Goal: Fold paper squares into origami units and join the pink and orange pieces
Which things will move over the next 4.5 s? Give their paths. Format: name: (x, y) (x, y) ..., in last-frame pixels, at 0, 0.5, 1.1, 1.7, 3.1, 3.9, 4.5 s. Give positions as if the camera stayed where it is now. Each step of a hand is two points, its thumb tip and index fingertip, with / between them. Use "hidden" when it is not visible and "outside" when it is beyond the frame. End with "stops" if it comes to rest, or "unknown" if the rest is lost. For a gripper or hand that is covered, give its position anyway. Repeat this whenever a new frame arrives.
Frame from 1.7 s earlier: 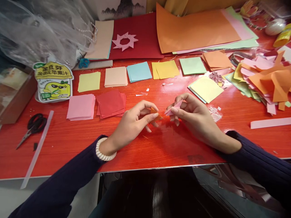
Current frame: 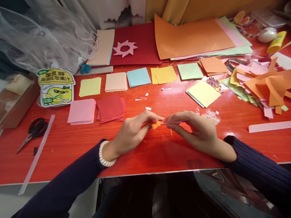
pink folded origami unit: (173, 122) (173, 120) (173, 122) (173, 123) (171, 124) (169, 117) (166, 117)
left hand: (152, 123)/(159, 124) (155, 128)/(162, 123) (152, 125)/(162, 124) (155, 128)/(161, 125) (154, 126)/(161, 124) (160, 120)/(158, 128) (158, 118)/(156, 128)
right hand: (171, 127)/(168, 125) (170, 123)/(169, 120) (170, 126)/(169, 123) (171, 125)/(170, 123) (171, 126)/(168, 123) (165, 120)/(166, 125) (163, 121)/(161, 126)

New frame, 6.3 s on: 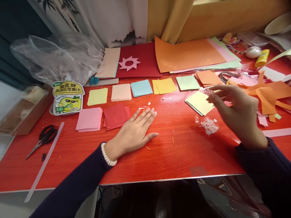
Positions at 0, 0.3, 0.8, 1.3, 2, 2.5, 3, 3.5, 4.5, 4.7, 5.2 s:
pale yellow paper square: (200, 102) (200, 102) (215, 93) (255, 74) (272, 71) (188, 124) (186, 125) (181, 126) (175, 132) (175, 132) (174, 127)
left hand: (158, 134)/(158, 109) (148, 127)/(151, 108) (136, 111)/(129, 87) (146, 120)/(143, 98) (155, 130)/(149, 103) (153, 135)/(167, 131) (162, 130)/(163, 129) (165, 127)/(164, 124) (166, 126)/(164, 130) (167, 126)/(164, 130) (168, 132)/(162, 134)
right hand: (208, 99)/(209, 88) (192, 111)/(192, 96) (204, 104)/(198, 93) (232, 89)/(223, 82) (221, 100)/(209, 95) (186, 112)/(169, 110) (175, 121)/(170, 125) (168, 132)/(168, 133) (166, 133)/(167, 139) (166, 134)/(166, 139) (167, 130)/(169, 136)

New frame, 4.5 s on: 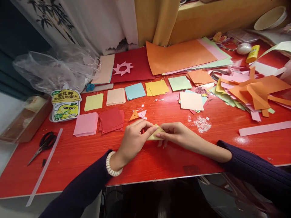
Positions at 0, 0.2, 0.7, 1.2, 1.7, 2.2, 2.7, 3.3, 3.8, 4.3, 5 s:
pale yellow paper square: (156, 133) (156, 133) (156, 128) (157, 129) (158, 129) (158, 132) (152, 129) (156, 129) (153, 131) (163, 127) (153, 123)
left hand: (157, 127)/(156, 131) (157, 127)/(156, 131) (159, 133)/(154, 135) (157, 133)/(151, 139) (157, 135)/(152, 142) (157, 138)/(151, 144) (146, 129)/(139, 137) (150, 131)/(144, 139) (145, 133)/(139, 141) unknown
right hand: (156, 134)/(159, 140) (156, 135)/(158, 140) (157, 131)/(161, 136) (157, 131)/(160, 137) (157, 137)/(158, 139) (163, 142)/(165, 146) (172, 139)/(176, 144) (165, 142)/(171, 146) (163, 144)/(167, 148) (171, 138)/(179, 142) (157, 138)/(163, 143)

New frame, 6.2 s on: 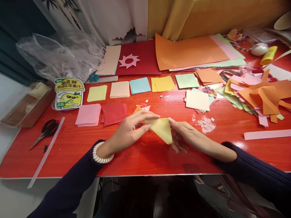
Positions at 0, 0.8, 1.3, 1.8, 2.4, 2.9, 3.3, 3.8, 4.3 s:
pale yellow paper square: (162, 129) (162, 134) (162, 122) (165, 127) (159, 126) (158, 128) stops
left hand: (150, 126)/(160, 118) (147, 127)/(158, 129) (150, 130)/(157, 129) (152, 139)/(162, 141) (157, 123)/(156, 123) (159, 124)/(160, 125) (159, 124)/(161, 125) (160, 125)/(160, 126) (163, 134)/(155, 136)
right hand: (169, 121)/(175, 149) (163, 131)/(172, 140) (167, 122)/(165, 122) (168, 120)/(163, 122) (162, 131)/(157, 131) (162, 128)/(159, 132) (162, 129)/(159, 132) (161, 131)/(158, 134) (162, 131)/(162, 135)

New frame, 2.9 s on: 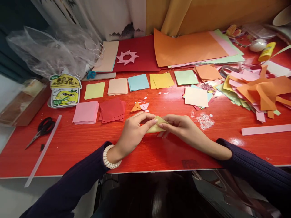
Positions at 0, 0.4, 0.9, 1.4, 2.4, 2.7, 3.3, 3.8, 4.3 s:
pale yellow paper square: (156, 125) (157, 125) (156, 127) (158, 126) (161, 124) (165, 119) (161, 126) (157, 123) (154, 127)
left hand: (158, 120)/(159, 121) (158, 121)/(160, 121) (159, 121)/(159, 123) (162, 130)/(154, 133) (149, 129)/(142, 134) (139, 117)/(140, 115) (159, 133)/(152, 139) (151, 130)/(143, 134) (151, 131)/(140, 136)
right hand: (160, 124)/(158, 129) (161, 125)/(158, 128) (160, 127)/(157, 130) (161, 127)/(160, 131) (169, 118)/(167, 124) (169, 117)/(170, 123) (160, 135)/(160, 137) (173, 129)/(174, 134) (164, 139)/(169, 146)

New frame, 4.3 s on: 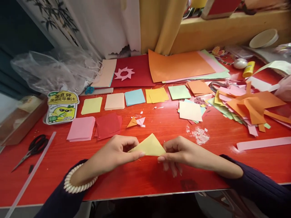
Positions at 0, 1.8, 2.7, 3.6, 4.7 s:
pale yellow paper square: (150, 147) (152, 140) (155, 138) (159, 132) (158, 128)
left hand: (146, 152)/(136, 157) (115, 115)/(120, 107) (142, 138)/(150, 129) (152, 150)/(160, 145) (153, 142)/(160, 139)
right hand: (160, 161)/(165, 168) (156, 159)/(163, 176) (159, 140)/(161, 148) (164, 133)/(157, 130) (165, 127)/(157, 123)

